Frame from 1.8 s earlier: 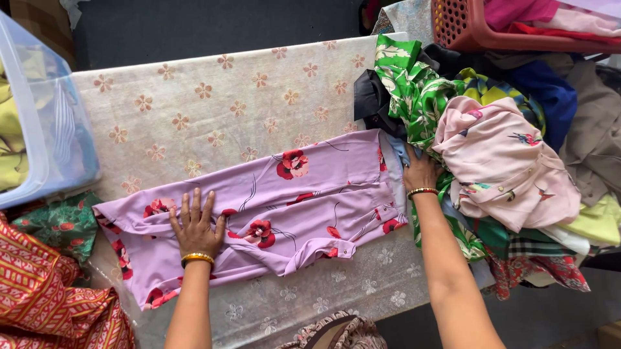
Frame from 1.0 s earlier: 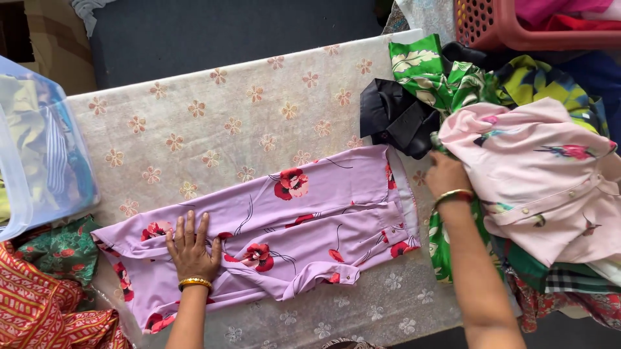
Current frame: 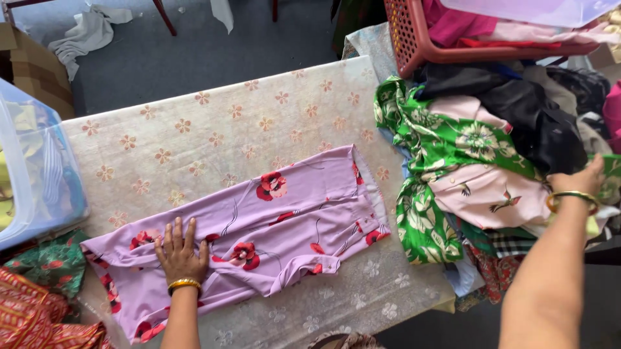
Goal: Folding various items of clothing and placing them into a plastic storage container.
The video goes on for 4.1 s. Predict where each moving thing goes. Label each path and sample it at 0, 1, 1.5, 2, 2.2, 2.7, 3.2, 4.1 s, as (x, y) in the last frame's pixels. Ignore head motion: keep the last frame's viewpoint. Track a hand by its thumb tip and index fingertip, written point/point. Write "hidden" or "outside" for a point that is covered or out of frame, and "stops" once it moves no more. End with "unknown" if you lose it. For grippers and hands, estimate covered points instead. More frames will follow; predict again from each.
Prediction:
lilac shirt with red flowers: (243, 238) (256, 220) (276, 230) (267, 223) (269, 220) (267, 216) (270, 211) (272, 213)
green garment with white flowers: (446, 150) (423, 149) stops
black satin garment: (519, 111) (428, 89) stops
left hand: (205, 241)/(193, 217) (231, 280)/(240, 254) (189, 269)/(183, 239) (195, 265)/(190, 250) (195, 262)/(190, 252) (199, 263)/(195, 253) (200, 258)/(193, 246) (203, 257)/(197, 247)
right hand: (562, 175)/(596, 155) (342, 240)/(338, 224) (352, 274)/(352, 273) (335, 258)/(323, 241) (340, 250)/(335, 246) (347, 247)/(338, 238) (336, 221)/(329, 219) (349, 237)/(350, 233)

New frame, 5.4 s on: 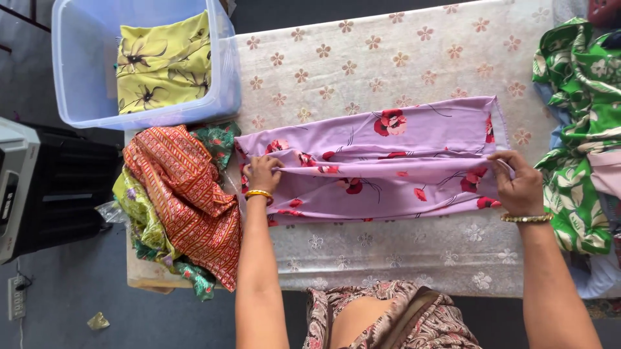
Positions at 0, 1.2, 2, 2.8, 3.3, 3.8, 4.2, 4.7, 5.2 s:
lilac shirt with red flowers: (374, 165) (357, 166) (374, 168) (361, 163) (369, 163) (358, 165) (342, 167) (348, 163) (362, 167)
left hand: (281, 173)/(282, 168) (314, 160)/(322, 157) (324, 171)/(321, 151) (281, 146)/(284, 132) (265, 143)/(268, 139) (296, 160)/(295, 149) (318, 177)/(319, 162) (314, 184)/(307, 170) (331, 191)/(322, 183)
right hand: (492, 159)/(494, 158) (471, 140)/(466, 140) (422, 154)/(424, 133) (397, 167)/(395, 141) (333, 172)/(331, 165) (337, 183)/(332, 171) (473, 143)/(478, 133) (470, 169)/(488, 143) (480, 172)/(494, 145)

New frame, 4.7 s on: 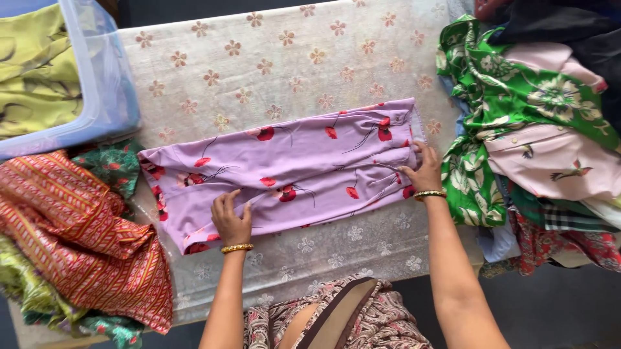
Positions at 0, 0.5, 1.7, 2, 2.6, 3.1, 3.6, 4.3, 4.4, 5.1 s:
lilac shirt with red flowers: (283, 176) (300, 177) (293, 178) (292, 175) (283, 180) (269, 185) (253, 193) (248, 181) (246, 177) (227, 180)
left hand: (250, 204)/(239, 191) (270, 207)/(259, 200) (270, 200)/(263, 191) (305, 210)/(305, 194) (364, 190)/(366, 174) (361, 162)/(369, 148) (328, 169)/(347, 159) (220, 188)/(242, 172) (212, 191)/(232, 176) (177, 227)/(173, 214)
right hand: (401, 169)/(413, 143) (409, 169)/(418, 143) (412, 166)/(420, 156) (415, 166)/(422, 151) (405, 163)/(428, 145) (381, 168)/(389, 153) (350, 174)/(350, 147) (234, 203)/(233, 170) (224, 204)/(222, 172) (181, 206)/(169, 187)

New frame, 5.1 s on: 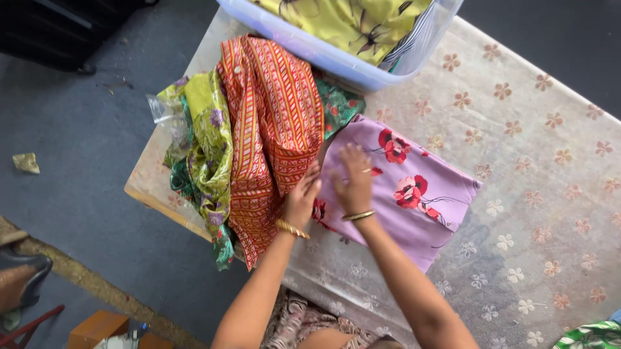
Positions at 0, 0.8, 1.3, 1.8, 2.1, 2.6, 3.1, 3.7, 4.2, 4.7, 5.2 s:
lilac shirt with red flowers: (396, 189) (390, 186) (393, 184) (393, 184) (389, 187) (410, 174) (603, 194) (467, 213) (455, 209) (458, 211) (463, 225)
left hand: (316, 181)/(317, 165) (337, 192)/(312, 204) (315, 204)/(313, 199) (317, 203)/(312, 199) (321, 201)/(318, 199) (343, 178)/(344, 173) (471, 151)/(513, 154) (375, 234)/(380, 238) (393, 221)/(384, 199) (394, 228)/(385, 206) (426, 254)/(429, 238)
right hand: (335, 169)/(345, 147) (353, 137)/(355, 115) (329, 207)/(330, 202) (347, 176)/(348, 166) (361, 129)/(359, 108) (478, 135)/(473, 117) outside (479, 305)/(475, 300) (458, 273)/(482, 273) (462, 277)/(480, 271) (475, 293)/(498, 287)

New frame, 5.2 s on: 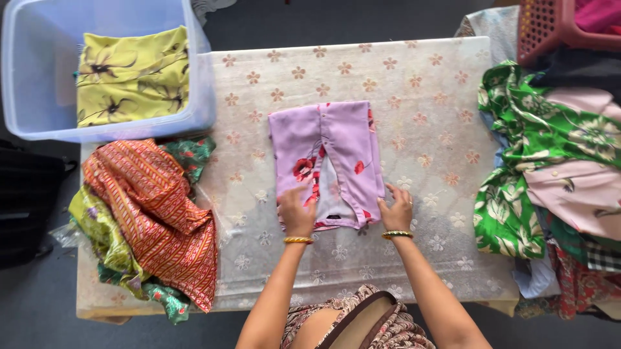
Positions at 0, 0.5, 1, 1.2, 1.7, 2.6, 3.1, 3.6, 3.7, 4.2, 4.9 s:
lilac shirt with red flowers: (326, 165) (326, 161) (326, 158) (327, 158) (330, 157) (335, 155) (324, 157) (307, 163) (304, 162) (289, 157) (289, 160)
left hand: (314, 202)/(306, 190) (372, 165)/(369, 150) (350, 165)/(348, 151) (353, 165)/(353, 151) (359, 161)/(358, 144) (368, 165)/(368, 155) (276, 168)/(275, 160) (255, 154)/(255, 140) (254, 156)/(257, 142) (255, 148)/(254, 134) (258, 135)/(258, 127)
right hand: (378, 202)/(388, 186) (372, 206)/(373, 193) (368, 164)/(362, 157) (359, 163)/(355, 156) (348, 163)/(346, 160) (389, 151)/(389, 147) (373, 183)/(379, 173) (259, 158)/(268, 152) (256, 156)/(266, 151) (262, 143)/(266, 145) (255, 147)/(261, 149)

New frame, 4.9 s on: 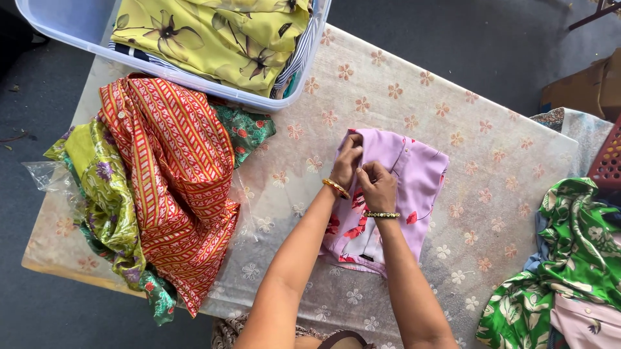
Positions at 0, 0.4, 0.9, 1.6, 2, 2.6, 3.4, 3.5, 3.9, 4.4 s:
lilac shirt with red flowers: (386, 201) (390, 202) (394, 199) (390, 200) (395, 206) (397, 224) (350, 110) outside outside (247, 19)
left hand: (360, 150)/(364, 140) (365, 146)/(354, 125) (337, 243)/(344, 238) (332, 232)/(323, 221) (331, 233)/(322, 228) (337, 250)/(350, 232) (223, 122)/(237, 63) (146, 27)/outside (179, 20)/outside (269, 86)/(280, 81)
right hand: (360, 169)/(363, 174) (355, 176)/(356, 176) (412, 253)/(411, 246) (405, 266)/(423, 261) (407, 272)/(430, 260) (422, 292)/(423, 265) (443, 116)/(437, 33) outside outside outside

